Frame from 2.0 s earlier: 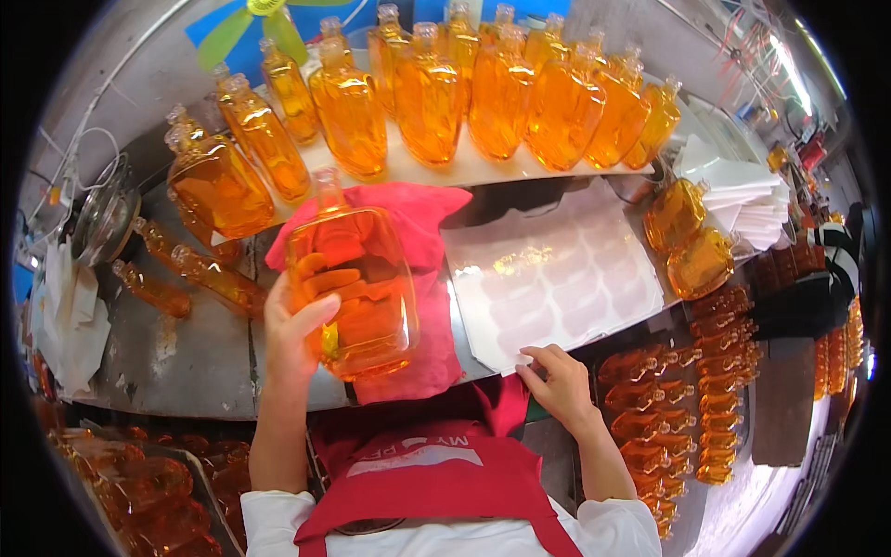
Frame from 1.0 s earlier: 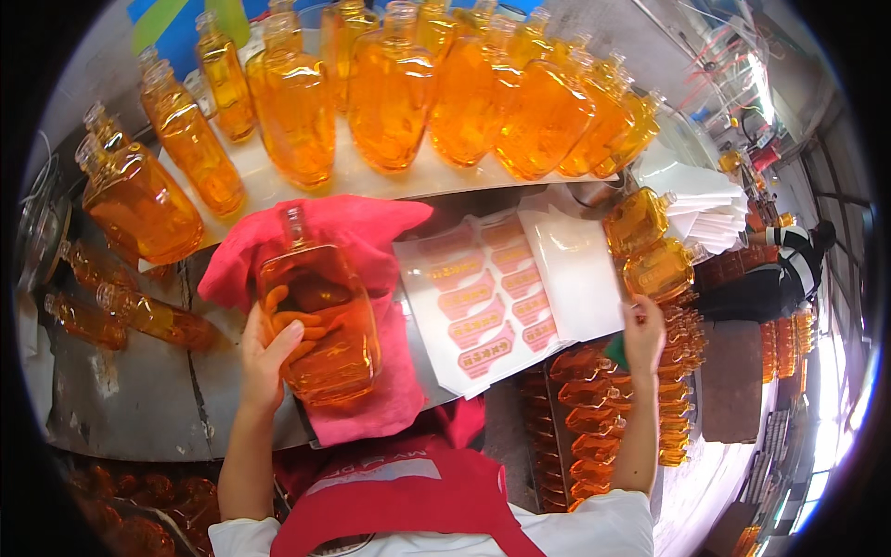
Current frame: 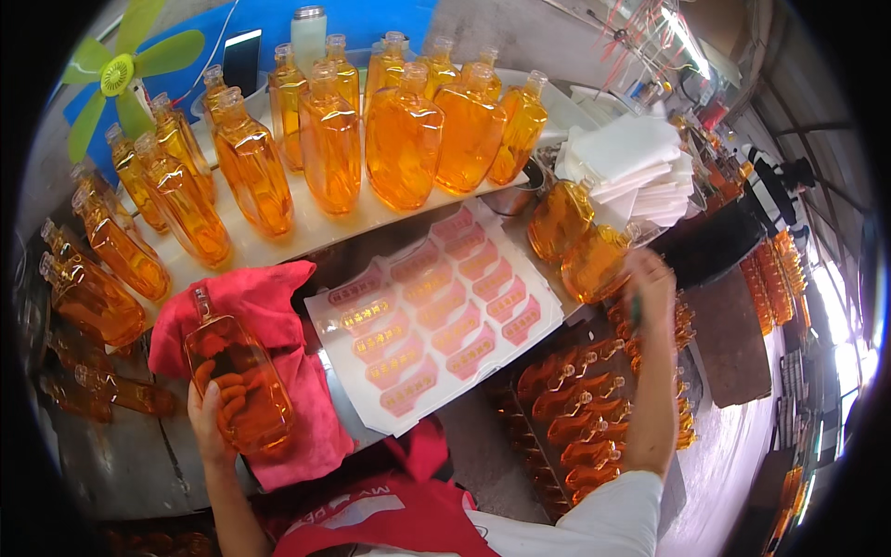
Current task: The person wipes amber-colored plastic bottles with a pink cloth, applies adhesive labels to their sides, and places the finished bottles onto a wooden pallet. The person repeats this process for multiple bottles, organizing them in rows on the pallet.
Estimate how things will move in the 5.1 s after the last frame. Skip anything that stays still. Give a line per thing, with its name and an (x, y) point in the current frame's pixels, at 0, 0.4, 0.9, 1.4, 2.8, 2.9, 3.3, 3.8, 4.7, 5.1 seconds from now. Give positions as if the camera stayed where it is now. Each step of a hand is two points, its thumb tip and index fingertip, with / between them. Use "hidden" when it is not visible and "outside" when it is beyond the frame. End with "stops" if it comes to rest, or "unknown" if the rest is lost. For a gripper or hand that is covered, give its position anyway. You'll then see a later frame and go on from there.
amber bottle: (239, 383) (241, 373) (243, 381) (255, 376) (267, 379) (265, 381) (266, 380) (267, 381) (264, 376) (260, 374)
green squeegee card: (635, 306) (544, 417) (501, 428) hidden (328, 432) (326, 431) (334, 429) (318, 431) (322, 364) (202, 293)
pink and gold label: (471, 354) (471, 354) (472, 362) (217, 336) (250, 375) (249, 376) (250, 374) (249, 377) (239, 376) (231, 373)
left hand: (212, 382)/(209, 361) (215, 372)/(184, 334) (219, 379)/(182, 333) (208, 366)/(196, 334) (249, 403)/(220, 346) (252, 405)/(220, 348) (244, 404)/(213, 349) (256, 404)/(224, 347) (260, 406)/(210, 342) (261, 405)/(182, 344)
right hand: (628, 258)/(623, 249) (518, 383)/(515, 338) (488, 380)/(484, 373) (252, 360)/(237, 347) (277, 396)/(289, 329) (273, 394)/(282, 327) (281, 393)/(292, 327) (274, 395)/(292, 320) (315, 356)/(317, 325) (205, 302)/(190, 275)

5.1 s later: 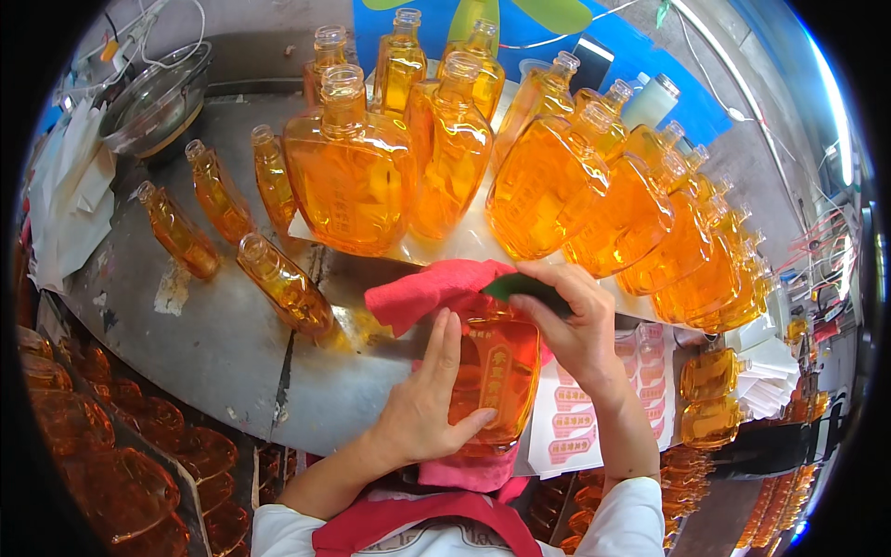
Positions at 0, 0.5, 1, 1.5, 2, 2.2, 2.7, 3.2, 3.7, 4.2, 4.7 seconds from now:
amber bottle: (490, 379) (489, 381) (490, 374) (491, 453) (204, 352) (217, 315) stops
amber bottle: hidden hidden hidden hidden hidden hidden hidden (427, 414) (462, 373) (476, 378) (479, 385)
green squeegee card: (526, 292) (508, 422) (484, 472) (371, 423) (244, 338) (243, 281) (281, 387) (544, 481) hidden hidden hidden
pink and gold label: (571, 448) (571, 448) (571, 448) hidden hidden hidden hidden hidden (566, 452) (514, 370) (489, 386)
left hand: (489, 414)/(452, 316) (479, 445)/(435, 332) (457, 350)/(447, 318) (469, 465)/(502, 407) outside unknown
right hand: (519, 300)/(525, 266) (525, 441)/(509, 441) (513, 476)/(502, 479) (523, 463)/(538, 459) (178, 285)/(210, 277) (185, 251)/(213, 233) (197, 354)/(172, 294) (530, 438)/(534, 422) (554, 476)/(558, 468) (526, 413)/(518, 400) (494, 435)/(492, 416)

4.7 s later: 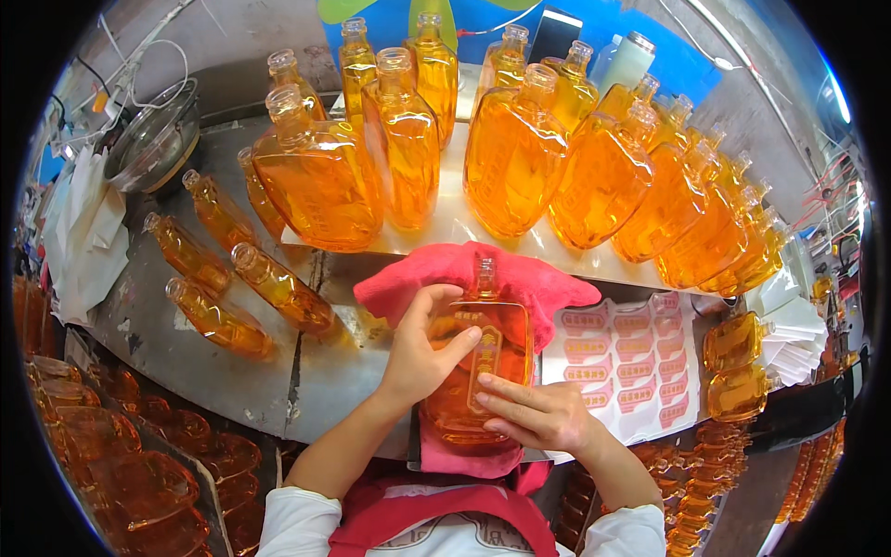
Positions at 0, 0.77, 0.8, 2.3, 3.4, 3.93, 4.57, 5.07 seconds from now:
amber bottle: (477, 369) (476, 362) (477, 363) (482, 369) (477, 365) (482, 374) (355, 342) (349, 329)
green squeegee card: hidden (523, 443) (524, 443) (568, 399) (502, 348) (593, 411) (405, 359) (423, 337)
left hand: (475, 331)/(461, 291) (475, 402)/(482, 336) (475, 402)/(482, 336) (477, 406)/(473, 322) (435, 377)/(412, 308) (441, 348)/(460, 319) (304, 538)/(243, 495) unknown
right hand: (494, 419)/(487, 399) (488, 393)/(523, 327) (488, 393)/(523, 327) (570, 395)/(576, 358) (512, 368)/(509, 355) (577, 372)/(586, 340) (354, 321)/(373, 318) (354, 329)/(308, 261)

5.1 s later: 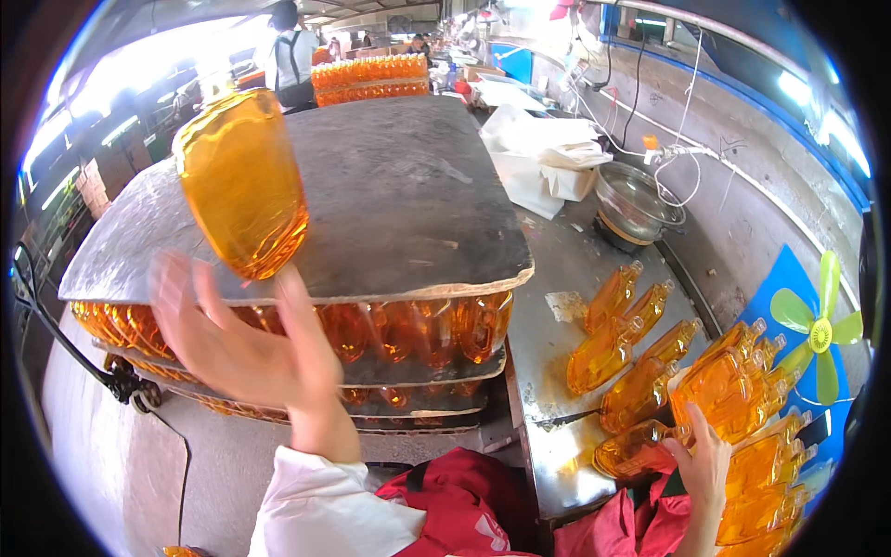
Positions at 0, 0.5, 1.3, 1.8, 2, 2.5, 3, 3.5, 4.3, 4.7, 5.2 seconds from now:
amber bottle: (244, 181) (319, 229) (629, 519) (633, 522) (635, 526) (630, 526) (644, 525) (631, 528) stops
green squeegee card: (674, 483) outside outside outside outside outside outside outside stops
pink and gold label: hidden hidden outside (647, 546) (632, 530) (627, 532) (641, 527) (631, 527) stops
left hand: (284, 269)/(183, 263) (348, 220)/(256, 180) (645, 511)/(661, 492) (658, 493)/(670, 480) (663, 506)/(677, 485) (662, 504)/(673, 486) (658, 512)/(692, 480) (635, 529)/(675, 509) (627, 530)/(674, 500) (637, 519)/(672, 501) (623, 533)/(665, 510)
right hand: (664, 447)/(693, 406) outside outside outside/(658, 547) (621, 555)/(640, 535) (606, 552)/(643, 531) outside (627, 544)/(657, 545) stops

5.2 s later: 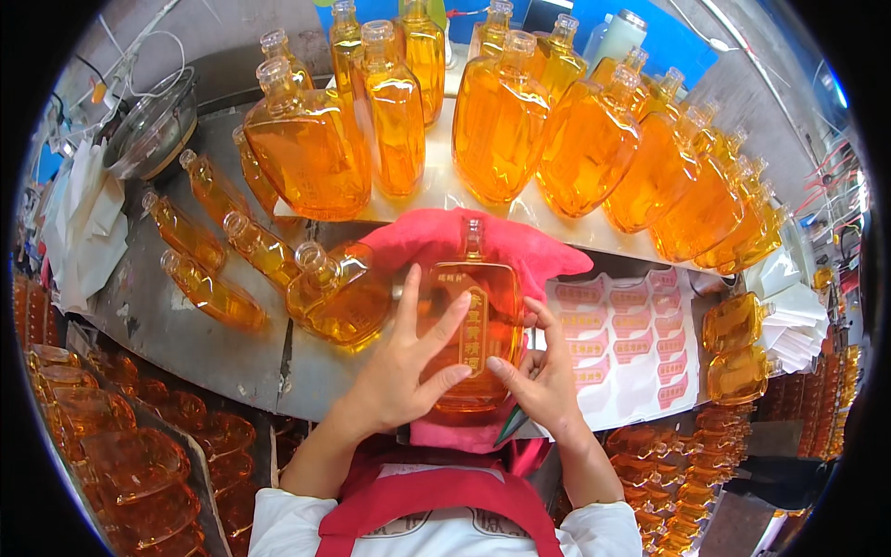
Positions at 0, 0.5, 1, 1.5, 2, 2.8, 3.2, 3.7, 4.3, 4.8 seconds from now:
amber bottle: (471, 337) (472, 339) (470, 334) (471, 333) (473, 336) (469, 333) (471, 338) (469, 335) (480, 401) (470, 423)
green squeegee card: (512, 425) (510, 422) (569, 375) (466, 279) (460, 417) (498, 366) (479, 446) (558, 289) (486, 309) (445, 328)
left hand: (463, 372)/(463, 300) (469, 373)/(462, 293) (470, 371)/(456, 281) (470, 372)/(416, 267) (462, 424)/(420, 308) (454, 422)/(419, 308) (447, 422)/(420, 316) (437, 306)/(435, 278) (452, 419)/(467, 352) (436, 412)/(456, 354)
right hand: (491, 364)/(530, 301) (487, 362)/(529, 300) (595, 302)/(560, 312) (475, 289)/(463, 253) (491, 420)/(475, 409) (524, 383)/(514, 372) (496, 452)/(484, 437) (560, 280)/(567, 252) (495, 319)/(490, 283) (484, 487)/(421, 433)

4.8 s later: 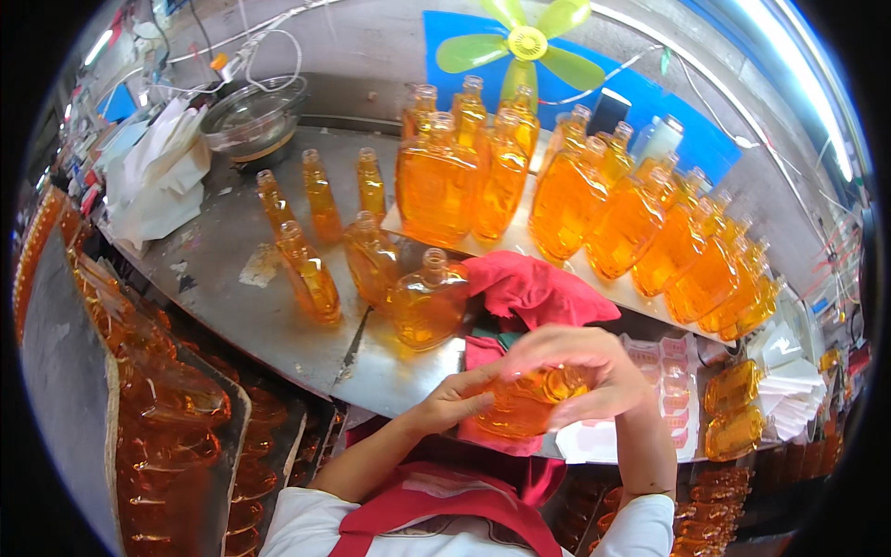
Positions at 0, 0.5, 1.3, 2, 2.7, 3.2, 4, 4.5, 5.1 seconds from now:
amber bottle: (310, 276) (310, 276) (320, 310) (557, 494) outside hidden hidden hidden hidden
amber bottle: (429, 301) (429, 301) (409, 334) outside outside hidden hidden outside outside
amber bottle: (529, 398) (538, 370) (605, 549) outside outside hidden hidden hidden hidden
amber bottle: (372, 260) (372, 260) (373, 272) (601, 448) (761, 501) hidden hidden hidden hidden
left hand: (493, 401)/(514, 361) (307, 208)/(295, 197) (367, 236)/(361, 233) (610, 399)/(610, 377) (761, 492)/(770, 488) unknown
right hand: (546, 429)/(517, 372) (461, 311)/(474, 267) (423, 326)/(427, 311) outside outside unknown

